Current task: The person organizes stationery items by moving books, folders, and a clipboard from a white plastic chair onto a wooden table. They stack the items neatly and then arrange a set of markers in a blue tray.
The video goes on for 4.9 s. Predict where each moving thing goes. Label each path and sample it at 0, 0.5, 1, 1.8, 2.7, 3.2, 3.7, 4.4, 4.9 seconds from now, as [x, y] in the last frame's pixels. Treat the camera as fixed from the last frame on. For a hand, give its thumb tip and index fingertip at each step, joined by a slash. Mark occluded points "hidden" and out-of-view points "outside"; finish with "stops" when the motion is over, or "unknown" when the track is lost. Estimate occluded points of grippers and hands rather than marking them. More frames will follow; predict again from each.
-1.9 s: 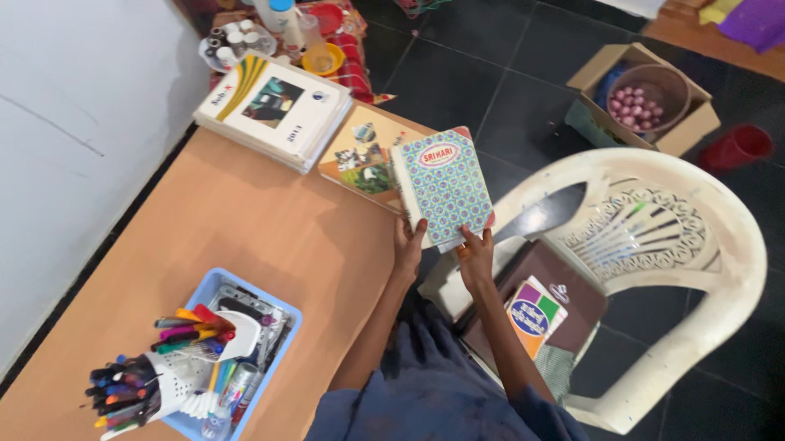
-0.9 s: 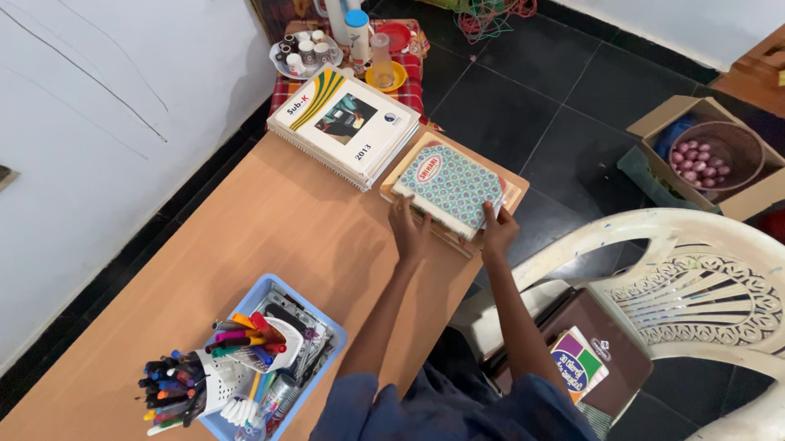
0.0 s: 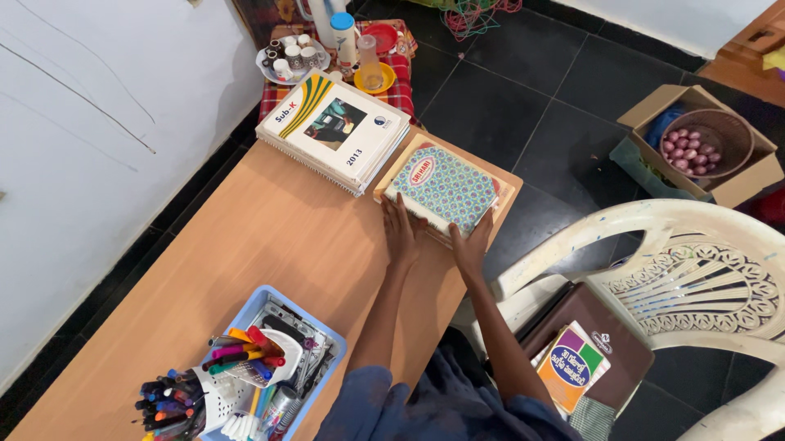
pink and white striped notebook: [604, 365] [604, 365] [604, 365] [604, 365] [604, 365] [604, 365] [603, 358] [548, 341] [529, 328]
left hand: [427, 218]/[396, 193] [427, 233]/[408, 205] [429, 238]/[416, 210] [427, 244]/[417, 217] [540, 323]/[542, 309] [539, 341]/[526, 323] [544, 359]/[537, 352] [509, 338]/[505, 334] [498, 328]/[495, 326]
right hand: [452, 225]/[490, 203] [447, 238]/[494, 216] [449, 240]/[472, 224] [456, 257]/[469, 235] [550, 331]/[561, 323] [568, 373]/[588, 375] [567, 381]/[585, 389] [565, 396]/[581, 405] [562, 380]/[580, 391]

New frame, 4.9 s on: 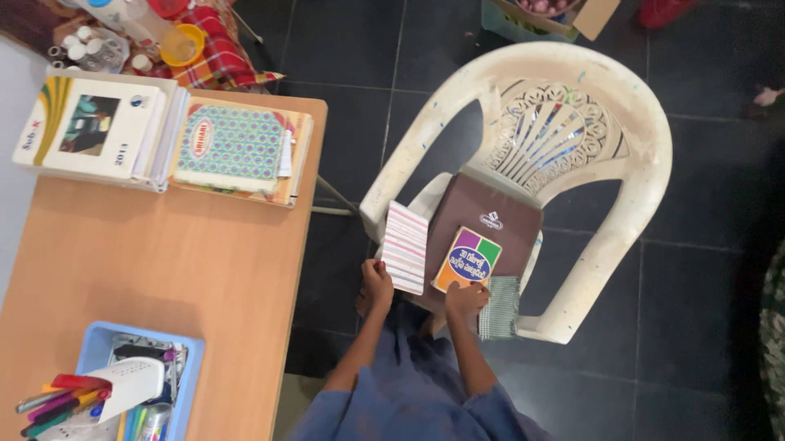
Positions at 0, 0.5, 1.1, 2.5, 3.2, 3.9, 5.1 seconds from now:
pink and white striped notebook: [404, 247] [392, 216] [356, 168] [253, 142] [251, 143] [249, 143] [227, 156]
left hand: [382, 258]/[379, 257] [368, 235]/[368, 235] [339, 212]/[341, 210] [260, 175]/[222, 169] [258, 192]/[233, 175] [257, 195]/[233, 177] [396, 250]/[376, 233]
right hand: [457, 277]/[476, 279] [418, 242]/[414, 244] [382, 209]/[389, 194] [288, 169]/[316, 129] [291, 168]/[317, 130] [292, 182]/[312, 150] [417, 239]/[444, 225]

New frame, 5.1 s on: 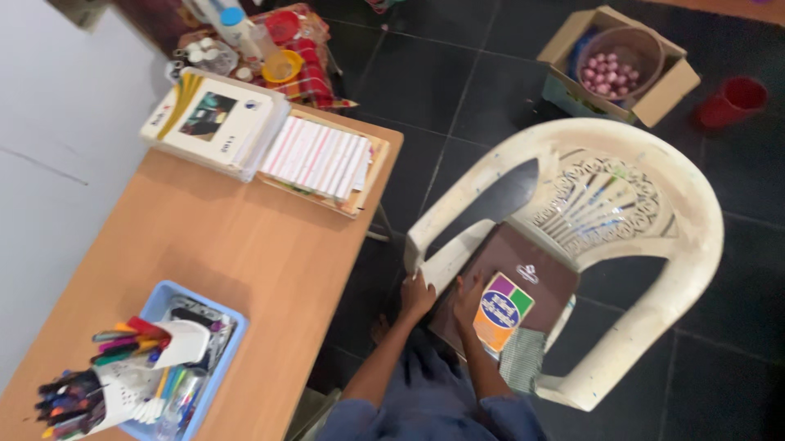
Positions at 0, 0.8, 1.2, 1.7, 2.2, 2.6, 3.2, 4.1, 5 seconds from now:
orange, purple and green book: [500, 311] [504, 313] [508, 308] [513, 304] [489, 257] [442, 194] [333, 157] [329, 158] [312, 158]
small red and white dictionary: hidden hidden hidden [508, 320] [508, 320] [508, 320] [508, 320] [508, 320] [488, 305]
left hand: [434, 276]/[417, 256] [486, 318]/[479, 304] [484, 312]/[477, 299] [485, 305]/[485, 292] [461, 269]/[459, 255] [417, 222]/[411, 211] [340, 194]/[338, 193] [349, 190]/[346, 195] [452, 278]/[451, 281]
right hand: [457, 270]/[485, 263] [515, 323]/[525, 327] [505, 330]/[518, 329] [511, 326]/[520, 321] [495, 283]/[506, 275] [460, 224]/[467, 212] [370, 152]/[369, 141] [358, 153]/[371, 125] [473, 299]/[484, 288]

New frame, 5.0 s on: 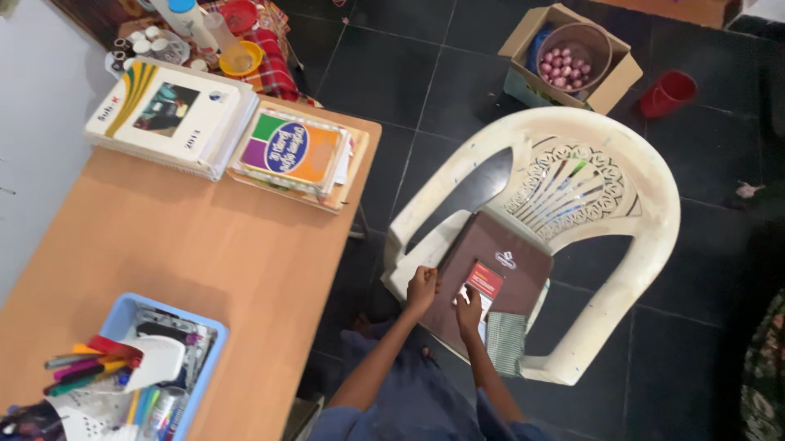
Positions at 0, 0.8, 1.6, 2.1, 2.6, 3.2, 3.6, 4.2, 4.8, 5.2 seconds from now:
small red and white dictionary: [481, 288] [494, 295] [461, 313] [406, 268] [313, 189] [286, 140] stops
left hand: [437, 267]/[436, 271] [477, 295]/[468, 291] [455, 299]/[455, 303] [406, 261]/[397, 255] [340, 204]/[332, 203] [333, 167]/[326, 176] [340, 174]/[327, 175] [337, 174]/[298, 166] [344, 182]/[296, 167] [343, 181]/[298, 166]
right hand: [458, 287]/[468, 276] [491, 301]/[494, 299] [470, 296]/[465, 293] [428, 258]/[425, 247] [359, 190]/[360, 175] [334, 141]/[334, 130] [336, 140]/[337, 129] [321, 132]/[326, 112] [326, 143]/[331, 127] [324, 137]/[331, 127]

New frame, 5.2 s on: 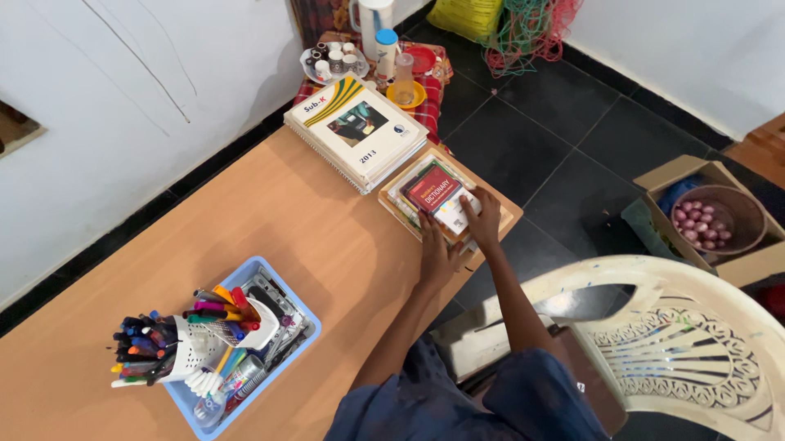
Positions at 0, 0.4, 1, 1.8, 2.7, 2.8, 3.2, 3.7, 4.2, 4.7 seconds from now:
brown document folder: [577, 380] [577, 380] [577, 380] [553, 420] [565, 418] [564, 413] [555, 384] [528, 360] [464, 365] [243, 425]
left hand: [462, 242]/[430, 213] [460, 260]/[440, 231] [500, 411]/[509, 400] [504, 410]/[504, 381] [535, 406]/[510, 391] [534, 409]/[510, 389] [525, 386]/[498, 370] [466, 371]/[446, 366] [387, 420]/[378, 413] outside
right hand: [462, 197]/[470, 190] [493, 257]/[499, 247] [526, 401]/[535, 392] outside outside outside [577, 417]/[552, 422] [584, 400]/[566, 412] [530, 395]/[524, 396] [333, 401]/[346, 409]

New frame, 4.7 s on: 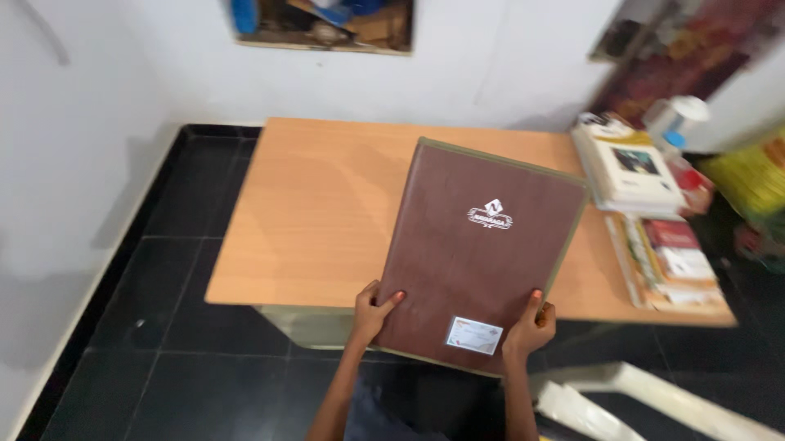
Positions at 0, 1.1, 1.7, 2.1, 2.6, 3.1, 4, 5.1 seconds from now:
brown document folder: [480, 255] [317, 225] [316, 193] [314, 192] [310, 182] [306, 163] [298, 162] [296, 161]
left hand: [402, 294]/[392, 293] [271, 238]/[271, 255] [260, 216]/[258, 214] [265, 220]/[259, 211] [281, 228]/[258, 217] [275, 213]/[253, 200] [252, 215]/[245, 207] [249, 212]/[243, 209]
right hand: [538, 292]/[531, 310] [370, 225]/[383, 233] [367, 214]/[380, 205] [352, 252]/[372, 217] [352, 251]/[363, 213] [339, 233]/[353, 197] [332, 230]/[340, 198] [333, 231]/[348, 197]

